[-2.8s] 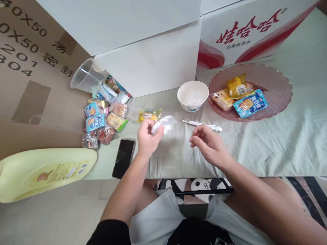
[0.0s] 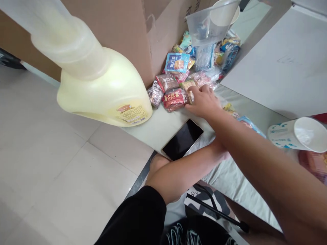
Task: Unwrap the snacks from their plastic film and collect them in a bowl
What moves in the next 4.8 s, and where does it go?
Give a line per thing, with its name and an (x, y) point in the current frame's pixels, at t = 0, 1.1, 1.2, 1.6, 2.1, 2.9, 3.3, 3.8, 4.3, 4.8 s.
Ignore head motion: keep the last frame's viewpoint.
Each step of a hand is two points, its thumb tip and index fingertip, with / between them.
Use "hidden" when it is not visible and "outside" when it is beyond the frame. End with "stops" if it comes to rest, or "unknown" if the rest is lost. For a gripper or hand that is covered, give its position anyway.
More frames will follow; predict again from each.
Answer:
white utility knife: (276, 160) (276, 160) (276, 160) (280, 162) (286, 155) (276, 156) (300, 162) (314, 163) stops
pair of blue snack packets: (250, 125) (244, 117) (236, 118) (243, 129) (255, 125) (270, 134) (260, 125) (292, 165) (289, 161) (284, 168)
green-edged cracker packet: (190, 88) (294, 165) (263, 162) (283, 171) stops
clear plastic film sheet: (250, 125) (244, 119) (237, 120) (243, 131) (264, 121) (270, 136) (259, 127) (288, 169) (280, 162) (264, 160)
left hand: (245, 123)/(238, 132) (235, 111)/(243, 116) (234, 109)/(247, 115) (248, 113)/(254, 128) (266, 119)/(256, 115) (282, 144)/(265, 121) (268, 120)/(257, 116) (300, 174)/(277, 155) (284, 153)/(267, 151) (276, 143)/(260, 142)
right hand: (184, 106)/(187, 94) (289, 176)/(304, 175) (266, 175)/(274, 171) (278, 171)/(281, 164) (291, 168)/(273, 168) (277, 169)/(258, 159) (290, 169)/(285, 162) (295, 181)/(284, 163) (291, 172)/(289, 158) (292, 168)/(281, 164)

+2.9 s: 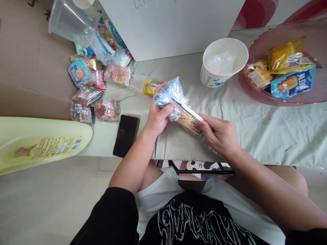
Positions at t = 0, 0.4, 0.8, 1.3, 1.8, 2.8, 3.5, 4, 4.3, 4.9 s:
white utility knife: (190, 112) (225, 100) (230, 96) stops
pair of blue snack packets: (170, 95) (155, 93) (201, 113) (202, 110) (206, 117) (200, 97) (197, 102) (194, 103) (195, 108) (192, 101)
clear plastic film sheet: (171, 97) (156, 95) (199, 119) (194, 116) (185, 120) (186, 104) (185, 102) (183, 108) (184, 110) (182, 103)
left hand: (173, 102)/(166, 83) (144, 88)/(155, 84) (198, 122)/(187, 111) (182, 109)/(177, 112) (176, 101)/(171, 107) unknown
right hand: (200, 122)/(190, 119) (226, 110)/(223, 105) (205, 127)/(205, 112) (209, 118)/(211, 103) (214, 112)/(212, 112) (249, 93)/(240, 95) (229, 107)/(226, 102) (209, 105)/(217, 86) (215, 101)/(212, 99) (224, 97)/(230, 91)

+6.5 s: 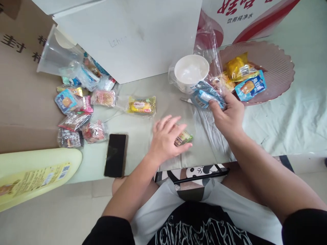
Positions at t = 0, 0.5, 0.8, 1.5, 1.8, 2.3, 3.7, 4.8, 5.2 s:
pair of blue snack packets: (208, 97) (178, 112) (180, 113) (184, 127) (186, 128) (188, 128) (249, 96) stops
green-edged cracker packet: (181, 138) (152, 122) (139, 123) stops
clear plastic film sheet: (205, 71) (167, 108) (172, 112) (179, 145) (178, 148) (170, 137) (171, 130) (193, 122) (179, 124)
left hand: (188, 141)/(182, 125) (155, 123)/(148, 109) (173, 128)/(174, 120) (179, 134)/(176, 126) (171, 128)/(171, 130) (165, 122)/(171, 128) (152, 119)/(159, 123) (143, 124)/(156, 108) (134, 113)/(135, 106)
right hand: (210, 101)/(210, 95) (188, 121)/(185, 119) (192, 126)/(188, 130) (194, 127)/(197, 125) (184, 136)/(192, 121) (184, 137)/(189, 118) (202, 127)/(190, 116) (216, 106)/(222, 111) (209, 106)/(215, 111)

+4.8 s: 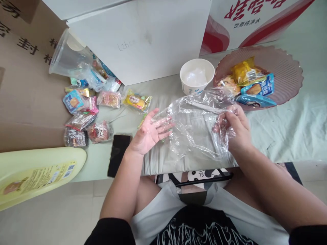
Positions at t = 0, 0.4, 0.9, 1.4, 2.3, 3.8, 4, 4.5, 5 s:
clear plastic film sheet: (198, 126) (184, 127) (182, 129) (185, 121) (172, 135) (191, 134) (191, 136) (187, 134) (189, 133)
left hand: (150, 127)/(161, 110) (140, 115)/(141, 108) (152, 121)/(152, 124) (156, 127)/(153, 134) unknown
right hand: (222, 110)/(227, 115) (215, 110)/(220, 114) (215, 111)/(222, 113) (227, 105)/(229, 107) (199, 132)/(199, 134) (239, 111)/(242, 112) (229, 111)/(233, 110) (222, 116)/(225, 113) (228, 114)/(230, 112)

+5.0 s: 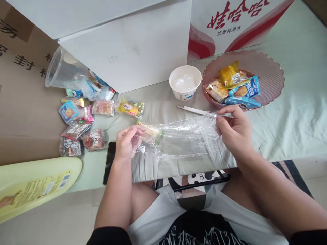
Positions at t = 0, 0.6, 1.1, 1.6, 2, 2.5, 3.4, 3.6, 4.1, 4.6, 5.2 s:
clear plastic film sheet: (180, 137) (175, 144) (171, 155) (183, 136) (181, 136) (178, 137) (180, 154) (176, 145) (181, 144) (179, 136) (186, 145)
left hand: (138, 128)/(142, 135) (151, 133)/(153, 140) (151, 139)/(152, 147) (175, 146)/(177, 129) (170, 139)/(159, 120) (166, 140)/(168, 131) (159, 139)/(160, 148) (154, 135)/(156, 139) (161, 137)/(164, 136) (161, 137)/(159, 139) (176, 147)/(177, 134)
right hand: (216, 118)/(218, 116) (211, 127)/(213, 124) (193, 150)/(187, 148) (183, 149)/(196, 150) (190, 137)/(193, 115) (189, 143)/(183, 133) (192, 141)/(192, 135) (186, 145)/(190, 151) (193, 136)/(197, 138) (191, 135)/(197, 131) (183, 149)/(191, 151)

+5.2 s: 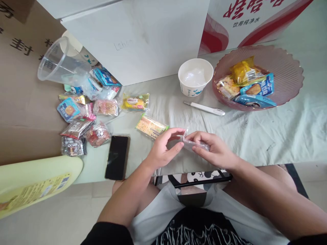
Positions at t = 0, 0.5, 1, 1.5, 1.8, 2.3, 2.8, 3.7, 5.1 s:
clear plastic film sheet: (193, 142) (191, 146) (184, 141) (205, 96) (221, 53) (202, 69) (194, 74) stops
film-wrapped yellow and blue snack: (135, 103) (135, 103) (135, 103) (135, 103) (135, 103) (135, 103) (135, 103) (175, 119) (180, 135)
left hand: (183, 144)/(184, 131) (182, 143)/(181, 132) (188, 144)/(181, 131) (210, 96)/(197, 101) (218, 59)/(219, 59) (212, 65)/(205, 65) (164, 132)/(163, 138) (141, 132)/(143, 124) (178, 132)/(180, 126)
right hand: (191, 146)/(199, 149) (193, 151)/(196, 150) (189, 143)/(193, 143) (203, 128)/(203, 132) (195, 135)/(193, 138) (200, 132)/(197, 135) (200, 139)/(198, 139) (158, 120)/(150, 120) (182, 149)/(180, 140)

